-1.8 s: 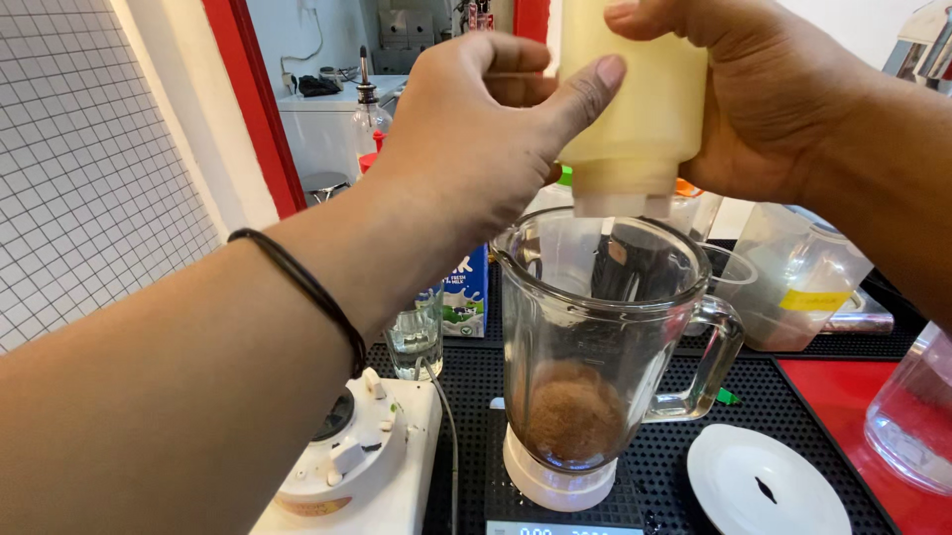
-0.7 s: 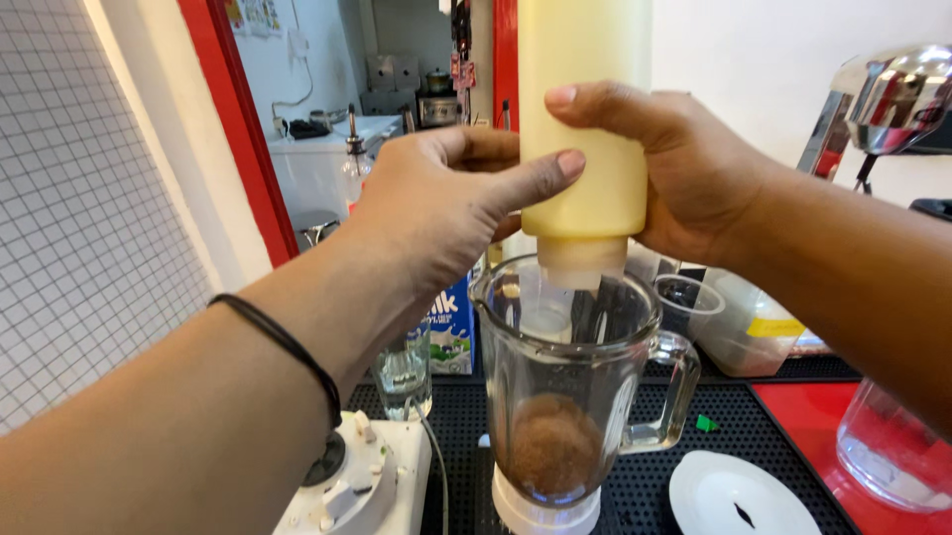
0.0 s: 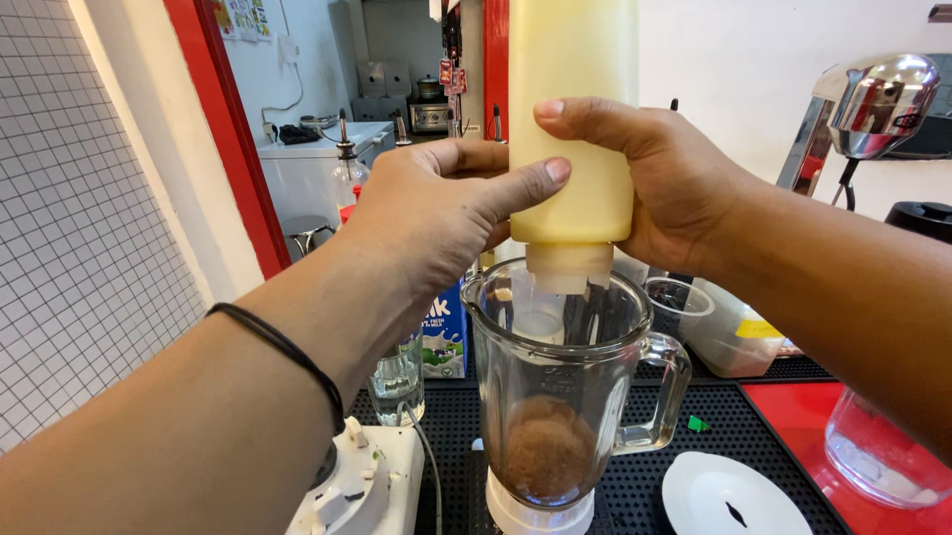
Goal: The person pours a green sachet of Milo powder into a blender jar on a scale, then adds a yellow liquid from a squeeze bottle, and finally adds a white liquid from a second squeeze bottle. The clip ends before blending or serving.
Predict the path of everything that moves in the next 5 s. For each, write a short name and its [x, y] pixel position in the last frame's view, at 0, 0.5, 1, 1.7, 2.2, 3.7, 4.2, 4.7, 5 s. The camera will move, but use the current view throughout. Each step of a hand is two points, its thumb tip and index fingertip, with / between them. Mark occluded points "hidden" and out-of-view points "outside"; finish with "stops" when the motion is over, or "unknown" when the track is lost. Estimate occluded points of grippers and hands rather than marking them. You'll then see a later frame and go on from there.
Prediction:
yellow squeeze bottle: [573, 122] [574, 127] [570, 130] [571, 130] [571, 128] [573, 131] [573, 137] [572, 145] [573, 146]
left hand: [563, 167]/[536, 172] [570, 153]/[533, 153] [560, 164]/[523, 164] [562, 167]/[520, 165] [563, 166]/[519, 165] [565, 164]/[515, 160] [563, 170]/[516, 170] [559, 179]/[530, 182] [562, 183]/[530, 182]
right hand: [558, 105]/[516, 135] [557, 99]/[522, 113] [552, 107]/[519, 117] [552, 107]/[515, 123] [553, 105]/[521, 117] [557, 109]/[528, 120] [555, 114]/[524, 130] [554, 126]/[521, 138] [554, 126]/[522, 142]

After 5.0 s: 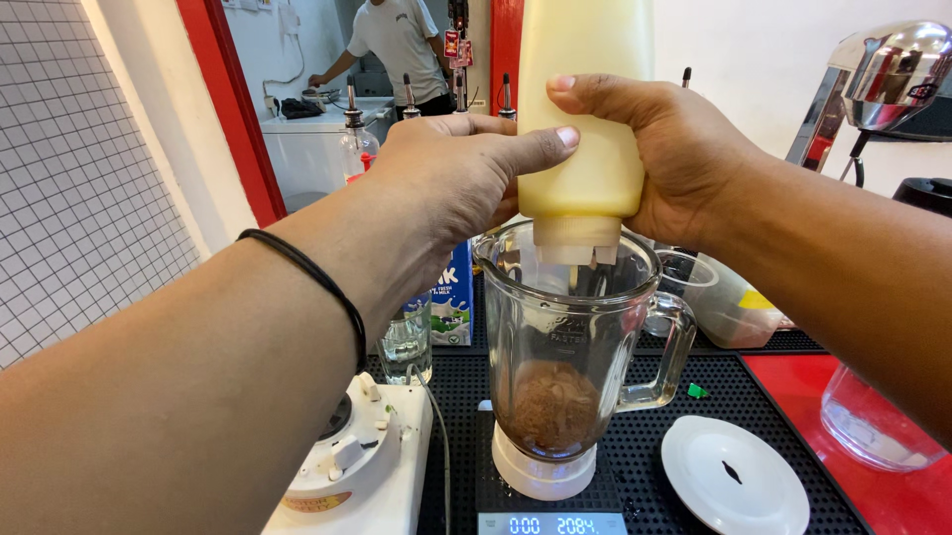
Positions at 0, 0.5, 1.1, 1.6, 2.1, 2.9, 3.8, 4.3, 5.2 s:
yellow squeeze bottle: [585, 104] [585, 108] [589, 104] [587, 102] [589, 96] [593, 90] stops
left hand: [573, 139]/[539, 142] [577, 132]/[546, 139] [577, 133]/[548, 143] [576, 130]/[546, 140] [579, 124]/[547, 133] [583, 114]/[543, 127] [582, 113]/[547, 127] [580, 110]/[540, 116] [580, 106]/[544, 117]
right hand: [566, 81]/[532, 101] [567, 77]/[533, 93] [568, 74]/[533, 94] [567, 72]/[528, 90] [572, 64]/[537, 84] [573, 54]/[531, 76] [571, 49]/[525, 71] stops

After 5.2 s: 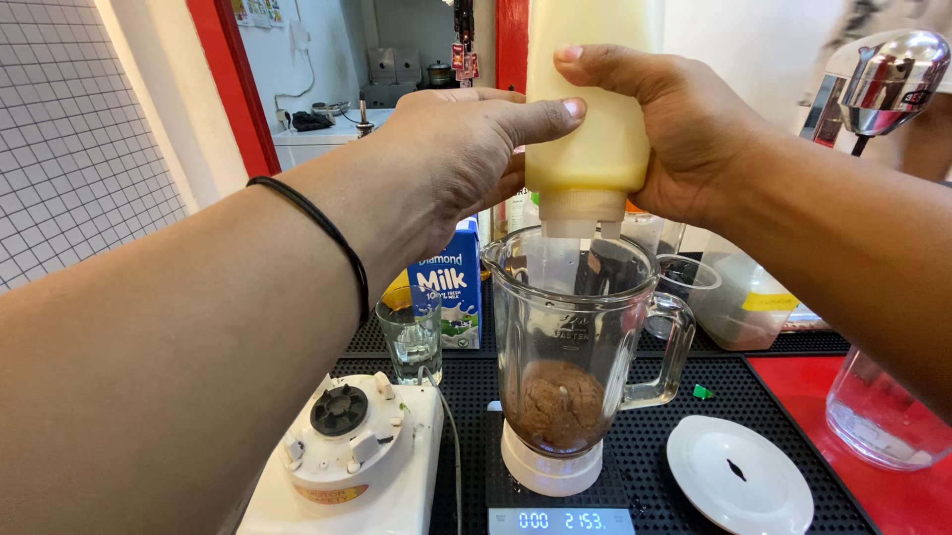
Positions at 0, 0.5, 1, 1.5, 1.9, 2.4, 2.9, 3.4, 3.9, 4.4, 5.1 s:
right hand: [572, 52]/[528, 74] [575, 53]/[538, 72] [582, 53]/[543, 71] [580, 58]/[547, 73] [584, 57]/[548, 72] [585, 52]/[549, 72] [588, 50]/[554, 70] [582, 54]/[547, 74] stops

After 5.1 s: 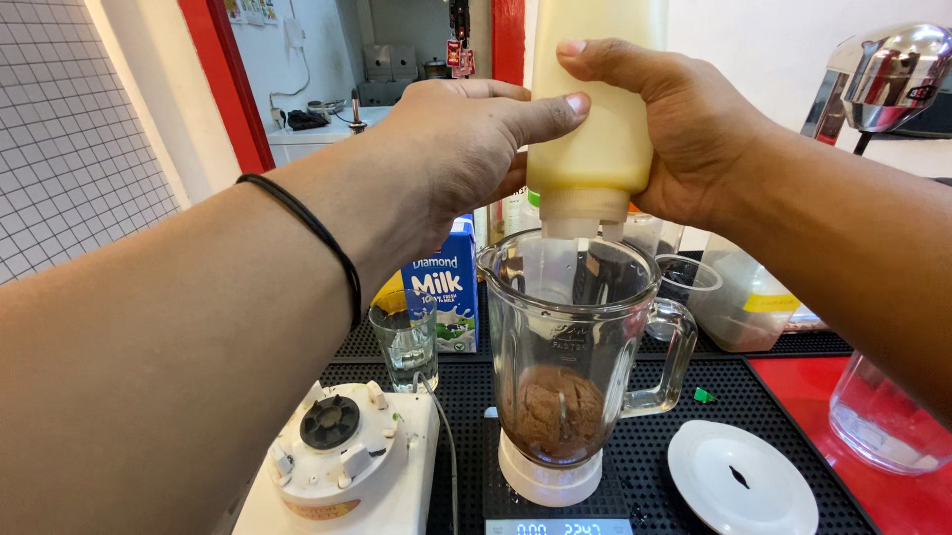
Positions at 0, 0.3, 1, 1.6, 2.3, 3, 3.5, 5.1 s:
yellow squeeze bottle: [595, 89] [595, 90] [599, 80] [595, 80] [601, 75] [621, 80] [626, 73] [356, 231]
left hand: [586, 107]/[551, 119] [576, 105]/[548, 113] [584, 101]/[546, 110] [577, 98]/[552, 103] [590, 96]/[563, 110] [618, 90]/[587, 110] [563, 122]/[583, 97] [386, 196]/[339, 210]
right hand: [578, 51]/[537, 73] [576, 48]/[539, 72] [580, 38]/[541, 61] [579, 39]/[550, 55] [575, 33]/[536, 60] [594, 20]/[542, 78] [606, 34]/[569, 84] unknown

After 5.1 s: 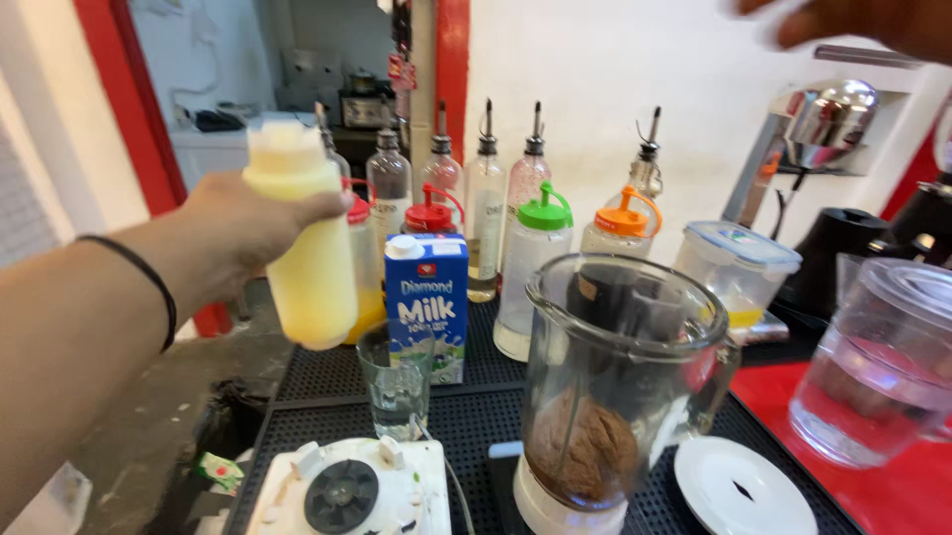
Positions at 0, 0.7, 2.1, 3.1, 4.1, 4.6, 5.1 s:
yellow squeeze bottle: [303, 241] [348, 273] hidden hidden hidden hidden hidden
red-framed glass fridge door: hidden hidden [435, 374] [435, 374] [609, 373] [583, 270] [610, 270]
white squeeze bottle with pink nozzle: hidden hidden hidden hidden [424, 281] [173, 186] [206, 199]
small pink nozzle cap with strap: hidden hidden hidden hidden [414, 246] [332, 214] [183, 155]
left hand: [343, 203]/[280, 215] [365, 263]/[324, 266] [568, 514]/[585, 510] [528, 391]/[520, 357] [426, 301]/[429, 315] [293, 214]/[279, 205] [253, 220]/[220, 174]

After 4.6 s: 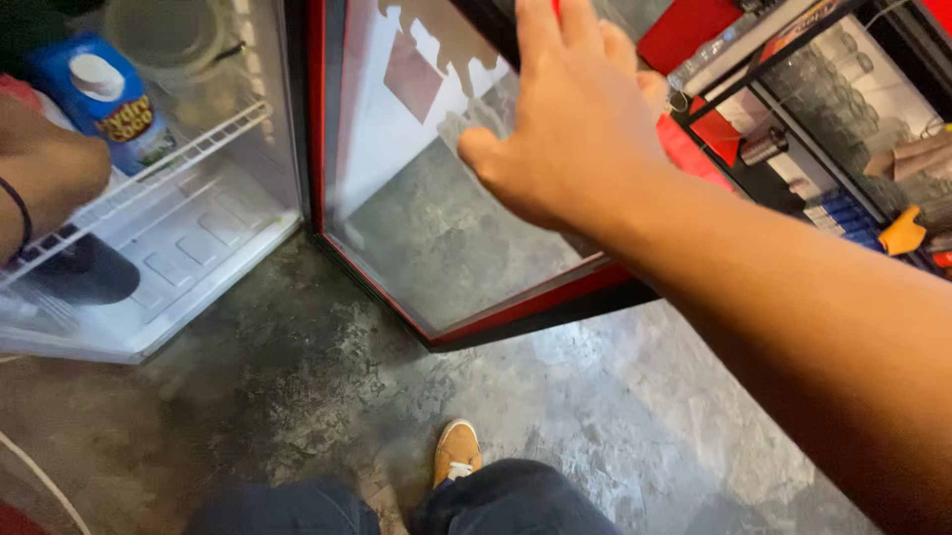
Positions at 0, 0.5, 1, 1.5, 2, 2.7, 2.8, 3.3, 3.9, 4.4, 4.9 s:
red-framed glass fridge door: [469, 186] [487, 182] [559, 370] [617, 368] [185, 496] hidden hidden hidden hidden hidden hidden
white squeeze bottle with pink nozzle: [33, 126] [69, 135] [331, 400] [422, 466] [538, 392] [548, 305] [561, 295] [673, 169] [726, 98] [753, 73] [739, 67]
small pink nozzle cap with strap: [225, 150] [18, 80] [311, 381] [422, 433] [532, 294] [502, 150] [512, 142] outside [501, 12] [506, 17] [507, 28]
left hand: [188, 155]/[170, 146] [133, 159]/[78, 106] [355, 403]/[320, 336] [434, 479]/[418, 395] [572, 383]/[491, 361] [503, 157]/[518, 134] [509, 146]/[524, 122] [473, 11]/outside [507, 57]/[485, 42] [506, 59]/[486, 47] [518, 66]/[495, 53]
right hand: [478, 134]/outside [545, 110]/[578, 16] [554, 376]/[584, 281] [589, 319]/[653, 282] [523, 463]/[500, 389] [498, 322]/[496, 254] [511, 317]/[499, 257] [617, 209]/[627, 180] [696, 158]/[669, 127] [741, 150]/[694, 123] [734, 149]/[678, 123]

